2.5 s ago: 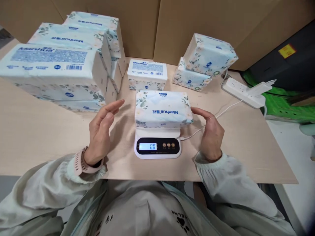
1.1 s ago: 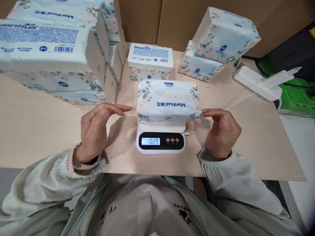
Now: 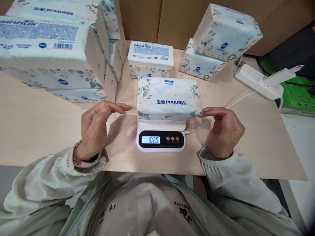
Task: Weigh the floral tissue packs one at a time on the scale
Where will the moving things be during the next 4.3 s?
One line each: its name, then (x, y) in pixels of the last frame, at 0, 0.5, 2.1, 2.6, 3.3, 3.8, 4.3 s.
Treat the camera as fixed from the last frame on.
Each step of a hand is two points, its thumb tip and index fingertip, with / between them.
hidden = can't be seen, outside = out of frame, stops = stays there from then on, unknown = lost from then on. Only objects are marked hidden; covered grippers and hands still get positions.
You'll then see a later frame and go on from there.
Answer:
floral tissue pack: (151, 60) (151, 60) (150, 61) (169, 87) (167, 94) stops
left hand: (109, 103)/(124, 112) (109, 103)/(124, 112) (135, 61)/(137, 56) (142, 112)/(152, 87) (112, 100)/(119, 89) (112, 99)/(118, 91) (110, 97)/(116, 90)

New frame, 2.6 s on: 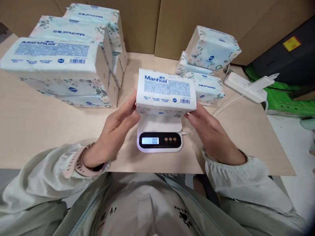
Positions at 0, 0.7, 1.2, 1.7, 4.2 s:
floral tissue pack: (166, 92) (222, 76) stops
floral tissue pack: (58, 66) (58, 66) (58, 66) (58, 66) (158, 95)
left hand: (144, 113)/(152, 93) (117, 104)/(122, 94) (117, 103)/(121, 96) (116, 102)/(120, 95) (121, 122)/(137, 95)
right hand: (188, 113)/(181, 90) (203, 115)/(192, 107) (207, 113)/(196, 106) (213, 112)/(200, 107) (196, 112)/(180, 88)

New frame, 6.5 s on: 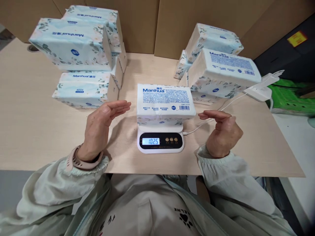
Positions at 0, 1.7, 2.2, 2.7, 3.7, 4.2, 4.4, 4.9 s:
floral tissue pack: (165, 104) (148, 64) (146, 68) stops
floral tissue pack: (86, 89) (86, 89) (86, 89) (87, 89) (162, 99) stops
right hand: (232, 116)/(205, 112) (161, 80)/(164, 59) (141, 68)/(140, 65) unknown

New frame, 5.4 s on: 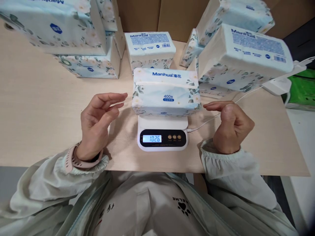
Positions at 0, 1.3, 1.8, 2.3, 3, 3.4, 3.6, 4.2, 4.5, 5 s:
floral tissue pack: (166, 92) hidden (165, 10) stops
floral tissue pack: (54, 23) (54, 23) (54, 23) (157, 66) (170, 92) stops

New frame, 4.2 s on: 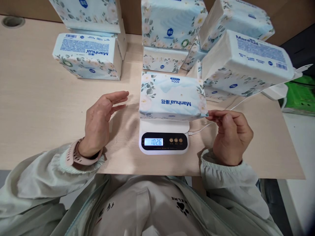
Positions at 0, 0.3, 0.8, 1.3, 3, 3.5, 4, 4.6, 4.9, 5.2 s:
floral tissue pack: (173, 96) (173, 96) (173, 96) (173, 96) (156, 62) (152, 75) stops
floral tissue pack: (89, 56) (89, 56) (89, 56) (89, 56) (89, 56) (89, 56) hidden (169, 99) stops
right hand: (225, 112)/(216, 114) (219, 113)/(215, 113) (211, 115)/(205, 112) (213, 115)/(207, 109) (171, 69)/(172, 62) (104, 33)/(109, 55) (140, 84)/(116, 37) (230, 114)/(215, 110) (267, 113)/(229, 118) (277, 113)/(230, 117)

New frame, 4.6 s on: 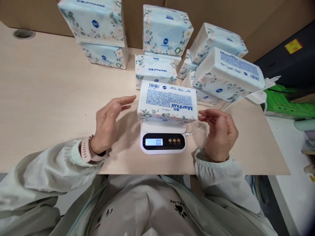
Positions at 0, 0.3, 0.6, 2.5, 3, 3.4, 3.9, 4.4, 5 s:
floral tissue pack: (167, 102) (167, 102) (167, 102) (160, 42) (161, 48) stops
floral tissue pack: (94, 21) (94, 21) (94, 21) (94, 21) (94, 21) (91, 16) (23, 60) (169, 97) (169, 102)
left hand: (117, 101)/(133, 98) (106, 92)/(122, 103) (110, 95)/(123, 107) (134, 47)/(143, 43) outside outside outside (128, 121)/(144, 90) (113, 100)/(133, 87)
right hand: (219, 114)/(207, 111) (247, 113)/(218, 118) (254, 113)/(220, 118) unknown

